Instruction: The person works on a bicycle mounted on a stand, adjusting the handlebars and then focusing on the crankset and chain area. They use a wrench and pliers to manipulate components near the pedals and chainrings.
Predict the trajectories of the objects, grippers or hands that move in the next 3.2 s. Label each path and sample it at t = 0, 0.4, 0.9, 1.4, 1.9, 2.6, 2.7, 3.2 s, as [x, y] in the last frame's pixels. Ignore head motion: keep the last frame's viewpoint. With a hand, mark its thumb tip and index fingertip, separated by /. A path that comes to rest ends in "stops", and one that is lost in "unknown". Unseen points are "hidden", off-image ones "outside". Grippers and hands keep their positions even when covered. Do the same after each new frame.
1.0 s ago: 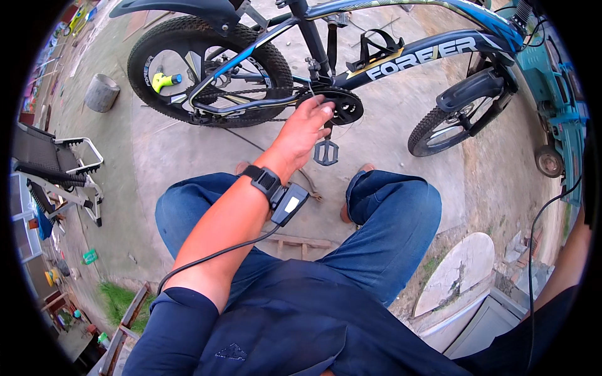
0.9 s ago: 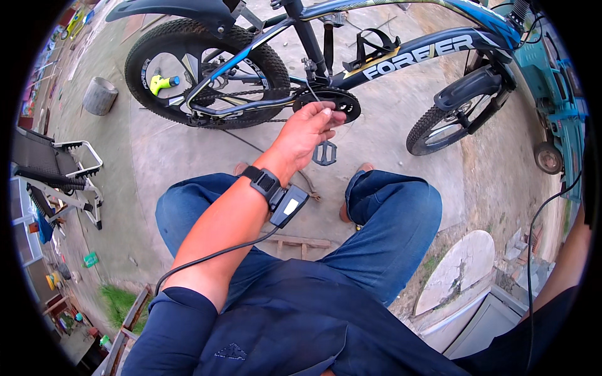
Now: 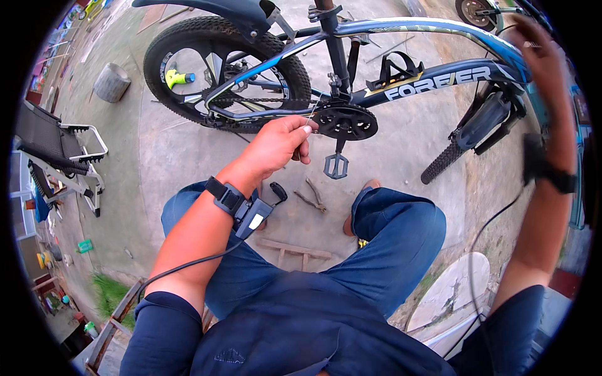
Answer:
thin steel derailleur cable: [311, 115] [324, 111] [316, 83] [321, 80] [324, 82] [326, 85] stops
left hand: [309, 127]/[317, 130] [315, 128]/[322, 129] [305, 91]/[311, 92] [316, 83]/[317, 86] [321, 90]/[321, 87] [320, 93]/[323, 89] [322, 92]/[323, 92] [326, 93]/[325, 97]
right hand: [512, 37]/[510, 18] [346, 91]/[336, 77] [338, 92]/[335, 87] [336, 92]/[336, 89] [326, 90]/[328, 72] [319, 89]/[332, 78] [320, 88]/[334, 79] [333, 81]/[332, 80]

